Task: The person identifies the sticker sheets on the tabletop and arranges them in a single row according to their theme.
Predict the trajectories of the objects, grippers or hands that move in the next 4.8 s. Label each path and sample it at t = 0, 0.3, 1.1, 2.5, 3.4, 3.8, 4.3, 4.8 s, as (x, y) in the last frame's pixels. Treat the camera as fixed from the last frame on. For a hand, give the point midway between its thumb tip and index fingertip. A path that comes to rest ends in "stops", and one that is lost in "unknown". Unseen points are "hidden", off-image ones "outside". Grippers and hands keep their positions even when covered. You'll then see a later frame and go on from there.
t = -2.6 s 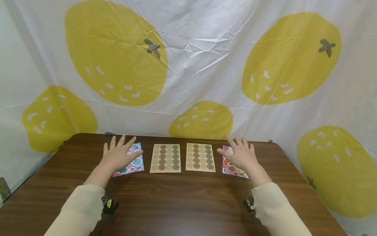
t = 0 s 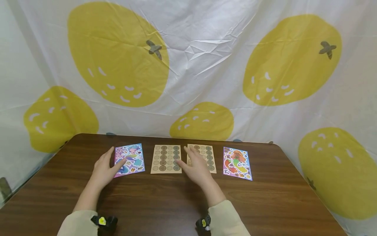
right hand: (183, 151) (177, 152) (160, 155) (144, 158) stops

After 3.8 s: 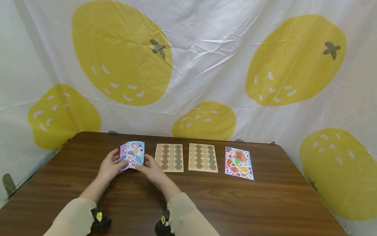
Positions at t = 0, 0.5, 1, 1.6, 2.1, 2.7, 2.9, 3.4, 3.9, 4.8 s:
blue-haired mermaid sticker sheet: (131, 156) (133, 156) (134, 156) (135, 156) (134, 156) (135, 155) (136, 156) (136, 159) (135, 164) (132, 173)
left hand: (128, 153) (128, 152) (132, 154) (131, 154) (131, 154) (130, 154) (130, 154) (129, 156) (127, 158) (125, 163)
right hand: (145, 158) (145, 158) (145, 159) (145, 158) (145, 159) (148, 158) (150, 158) (153, 158) (155, 158) (152, 162)

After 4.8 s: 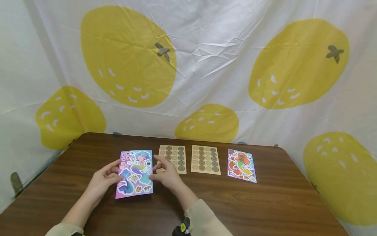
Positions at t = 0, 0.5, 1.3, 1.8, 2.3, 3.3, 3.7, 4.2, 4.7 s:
blue-haired mermaid sticker sheet: (135, 173) (135, 176) (129, 186) (123, 194) (120, 200) (119, 202) stops
left hand: (128, 164) (128, 167) (124, 176) (121, 179) (118, 184) (119, 187) (119, 188) stops
right hand: (156, 163) (155, 168) (147, 180) (142, 186) (139, 191) (138, 193) (139, 193) (136, 193) (135, 193)

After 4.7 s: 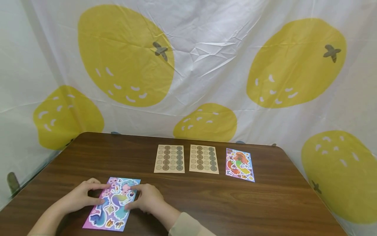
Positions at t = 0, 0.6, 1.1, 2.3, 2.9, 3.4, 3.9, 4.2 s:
left hand: (116, 190) (116, 188) (116, 186) (118, 179) (121, 172) (127, 171) (136, 171) (140, 171)
right hand: (133, 193) (132, 192) (132, 192) (135, 188) (143, 185) (153, 179) (158, 179) (164, 178)

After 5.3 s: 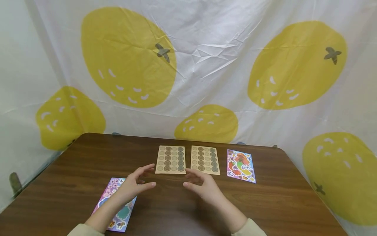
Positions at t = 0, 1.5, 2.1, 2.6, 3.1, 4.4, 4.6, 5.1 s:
left hand: (160, 170) (187, 170) (197, 170) (205, 169) (213, 168) (231, 167) (231, 165) (234, 166)
right hand: (187, 173) (215, 170) (232, 169) (235, 168) (241, 167) (252, 165) stops

